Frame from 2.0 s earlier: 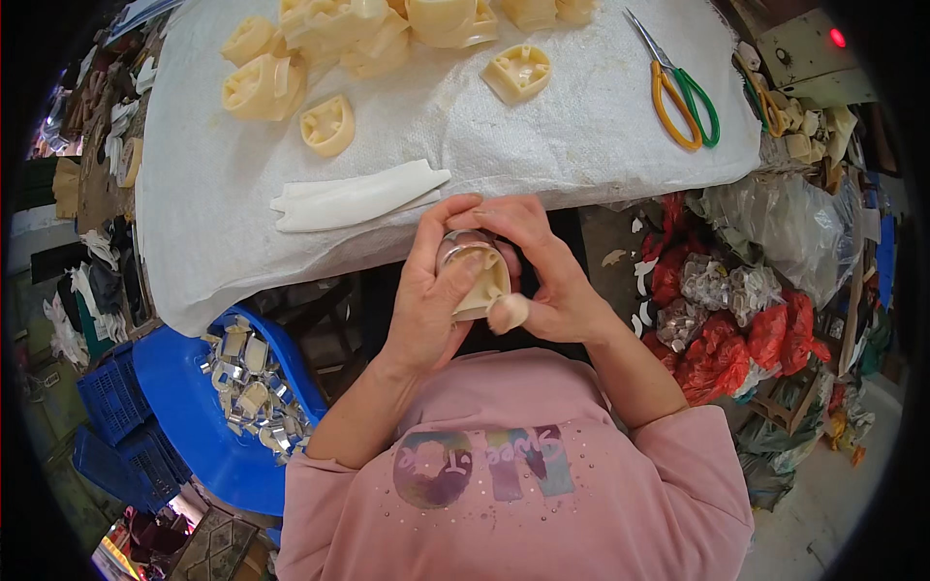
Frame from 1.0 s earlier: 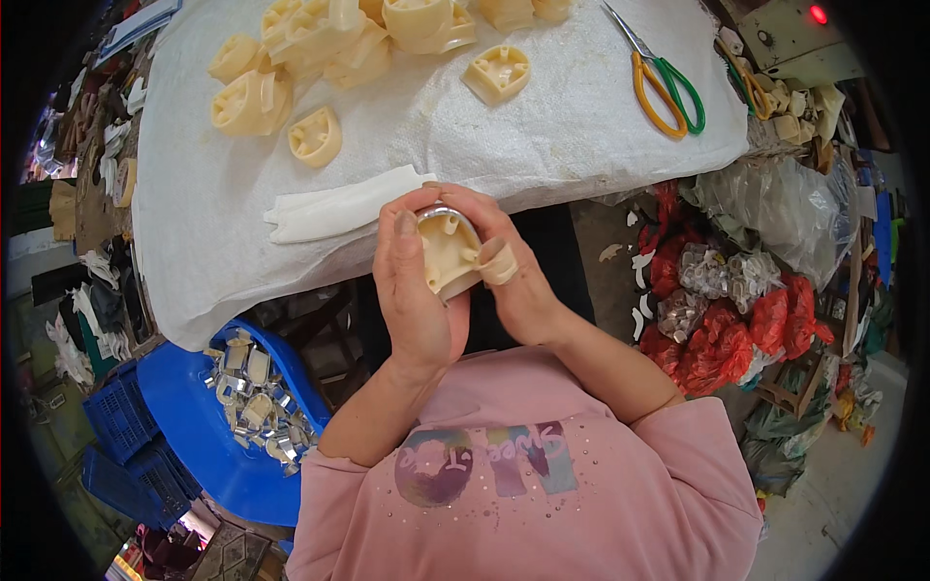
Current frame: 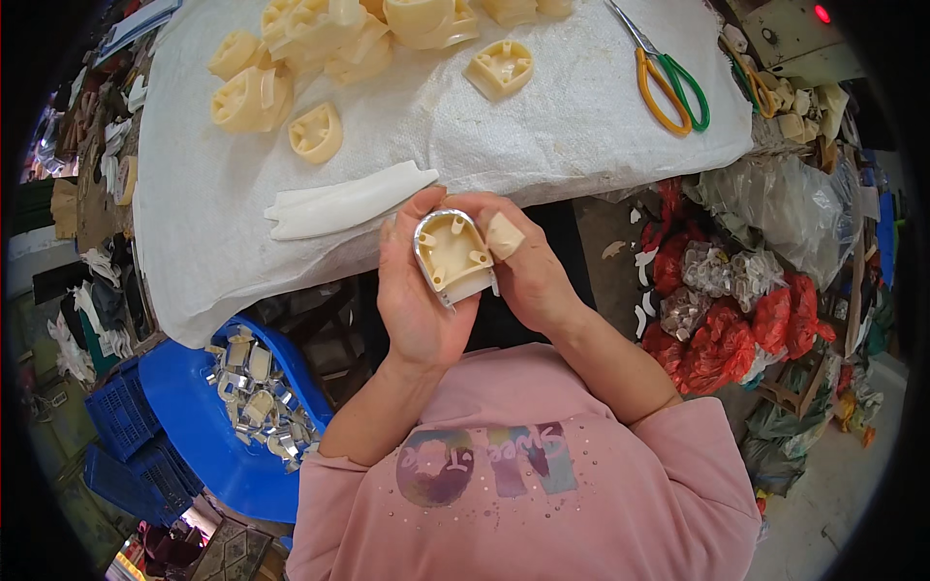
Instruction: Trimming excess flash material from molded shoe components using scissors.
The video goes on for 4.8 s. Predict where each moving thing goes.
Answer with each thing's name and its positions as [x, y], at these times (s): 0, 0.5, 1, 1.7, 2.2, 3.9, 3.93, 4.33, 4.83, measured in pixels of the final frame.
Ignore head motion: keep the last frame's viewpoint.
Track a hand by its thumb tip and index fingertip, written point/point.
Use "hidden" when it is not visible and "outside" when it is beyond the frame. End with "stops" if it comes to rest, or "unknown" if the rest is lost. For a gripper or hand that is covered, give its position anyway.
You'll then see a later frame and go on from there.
silver-wrapped cream shoe heel: [453, 256] [444, 240] [460, 246] [474, 261] [482, 249] [347, 216] [353, 214] [400, 216] [434, 228]
left hand: [374, 222]/[435, 193] [422, 248]/[418, 170] [473, 271]/[439, 198] [480, 275]/[454, 219] [491, 257]/[472, 206] [296, 215]/[350, 168] [300, 216]/[354, 169] [335, 223]/[389, 166] [407, 254]/[410, 176]
right hand: [488, 216]/[444, 211] [476, 231]/[478, 175] [501, 188]/[481, 200] [498, 215]/[476, 219] [513, 203]/[470, 194] outside outside [523, 252]/[522, 225] [487, 245]/[490, 220]

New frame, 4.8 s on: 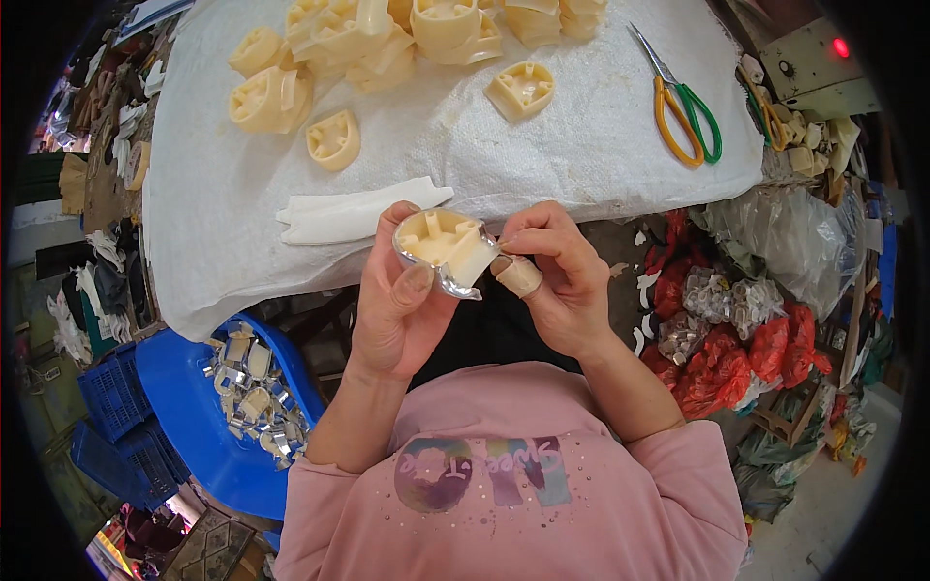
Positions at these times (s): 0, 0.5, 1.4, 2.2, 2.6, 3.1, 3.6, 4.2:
silver-wrapped cream shoe heel: [446, 248] [492, 254] [515, 212] [505, 196] stops
scissors with green and orange handles: [674, 94] [674, 94] [671, 101] [690, 205] [675, 190] [670, 178] [660, 171] [648, 147]
left hand: [420, 274]/[425, 193] [511, 299]/[480, 219] [502, 233]/[513, 189] [498, 227]/[496, 167] [503, 224]/[498, 170] stops
right hand: [496, 267]/[502, 245] [536, 242]/[537, 224] [660, 129]/[679, 97] [681, 215]/[667, 158] [656, 206]/[644, 142] [656, 191]/[646, 132] [638, 182]/[619, 128] [640, 147]/[633, 98]

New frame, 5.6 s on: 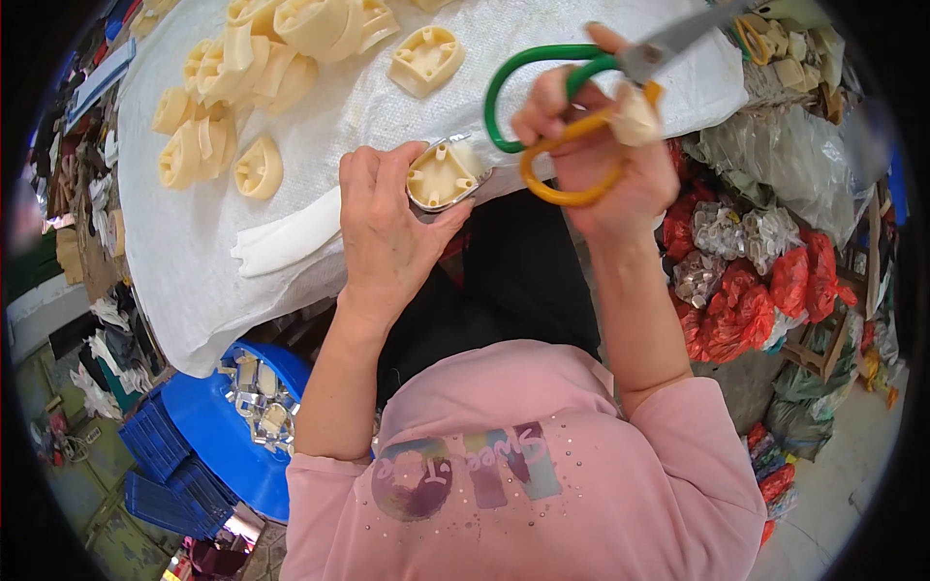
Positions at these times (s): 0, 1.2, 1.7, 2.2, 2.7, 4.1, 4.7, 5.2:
silver-wrapped cream shoe heel: [443, 174] [453, 171] [331, 247] [249, 411] hidden hidden hidden hidden
scissors with green and orange handles: [607, 87] [616, 20] [616, 12] [602, 22] stops
cream plastic shoe heel: [426, 61] [426, 61] [426, 61] [426, 61] [426, 61] [420, 66] [471, 88] [424, 228]
white-backed silver wrapping strip: [294, 237] [294, 237] [294, 237] [294, 237] [272, 242] [306, 236] [318, 234] [310, 243]
left hand: [451, 202]/[422, 149] [470, 206]/[431, 151] [366, 265]/[295, 242] [246, 405]/[242, 415] [256, 331]/[236, 317] [269, 240]/[314, 188] [277, 248]/[316, 194] [286, 256]/[324, 206]
right hand: [623, 97]/[587, 30] [634, 41]/[634, 10] [629, 54]/[634, 18] [519, 47]/[504, 8] [324, 245]/[314, 230] [466, 80]/[403, 47] [491, 116]/[463, 72] [421, 251]/[424, 144]

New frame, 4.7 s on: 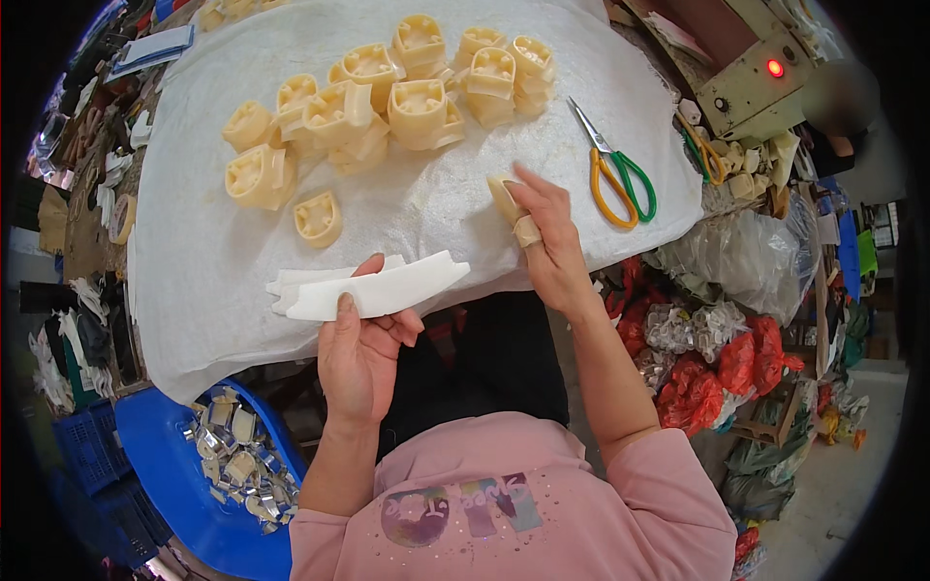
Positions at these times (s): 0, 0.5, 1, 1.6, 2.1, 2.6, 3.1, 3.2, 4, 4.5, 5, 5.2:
cream plastic shoe heel: [509, 200] [502, 298] [443, 340] [441, 334] [456, 316] [447, 316] [450, 313] [445, 310] [447, 347] [448, 332] [447, 341] [451, 341]
white-backed silver wrapping strip: [378, 290] [374, 296] [363, 324] [361, 331] [392, 305] [412, 318] [439, 302] [437, 297] [437, 333] [438, 325] [440, 334] [443, 331]
left hand: [340, 292]/[379, 256] [353, 301]/[386, 268] [365, 327]/[407, 279] [373, 328]/[410, 281] [367, 320]/[394, 281] [403, 329]/[411, 307] [423, 333]/[419, 306] [412, 334]/[414, 301] [443, 337]/[467, 312] [431, 347]/[423, 336] [425, 342]/[422, 341] [436, 346]/[433, 337]
right hand: [521, 226]/[510, 188] [501, 313]/[524, 243] [454, 329]/[458, 323] [452, 332]/[450, 321] [471, 327]/[468, 309] [473, 341]/[445, 327] [466, 336]/[446, 324] [469, 330]/[447, 313] [473, 364]/[446, 352] [472, 347]/[452, 330] stops

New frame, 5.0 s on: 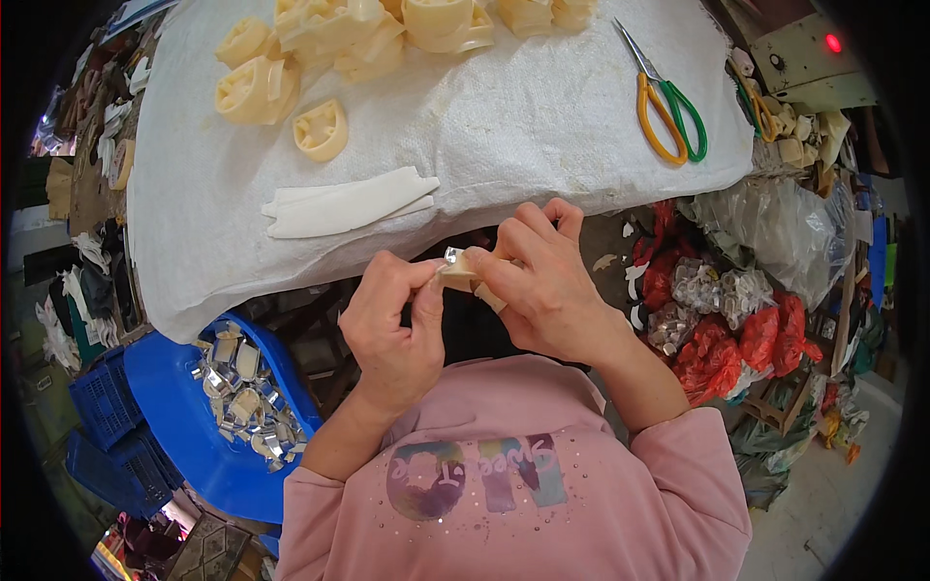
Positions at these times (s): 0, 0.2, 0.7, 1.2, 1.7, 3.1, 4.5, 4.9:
cream plastic shoe heel: [462, 270] [467, 270] [474, 288] [470, 276] [466, 288] [467, 278] [479, 281] [498, 293]
white-backed silver wrapping strip: [453, 260] [456, 257] [455, 271] [448, 268] [448, 275] [475, 255] [444, 270] [462, 273]
left hand: [434, 269]/[432, 268] [448, 274]/[445, 264] [462, 277]/[449, 277] [448, 281]/[441, 276] [474, 298]/[446, 280] [463, 311]/[458, 320] [470, 273]/[453, 263] [492, 287]/[476, 273]
right hand: [498, 286]/[469, 266] [494, 285]/[469, 263] [498, 290]/[471, 271] [494, 283]/[469, 261] [498, 287]/[464, 276] [527, 271]/[495, 253] [492, 262]/[491, 243] [491, 251]/[497, 248]

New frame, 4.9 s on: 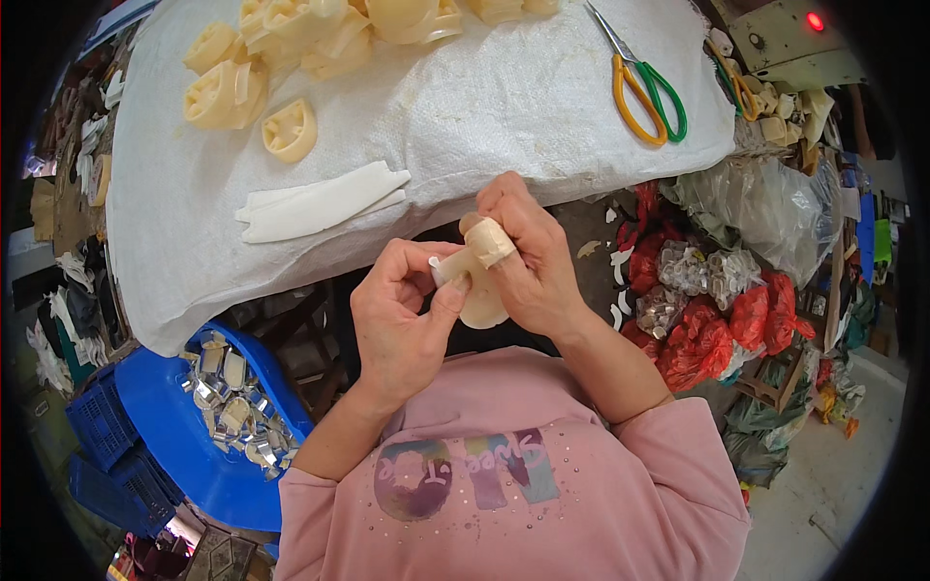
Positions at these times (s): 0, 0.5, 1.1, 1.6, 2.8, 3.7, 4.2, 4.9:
cream plastic shoe heel: [475, 286] [463, 278] [452, 278] [436, 282] [420, 276] [423, 257] [423, 245] [449, 241]
white-backed silver wrapping strip: [437, 267] [454, 301] [423, 273] [403, 261] [404, 243] [396, 215] [406, 202] [459, 223]
left hand: [469, 280]/[451, 267] [471, 285]/[449, 281] [416, 269]/[441, 197] [398, 255]/[429, 206] [393, 252]/[396, 197] [396, 259]/[389, 186] [398, 254]/[405, 188] [469, 281]/[423, 201]
right hand: [465, 244]/[472, 239] [460, 282]/[427, 213] [446, 318]/[430, 218] [441, 313]/[431, 209] [430, 263]/[402, 231] [472, 220]/[411, 200] [464, 220]/[420, 196] [455, 247]/[457, 210]

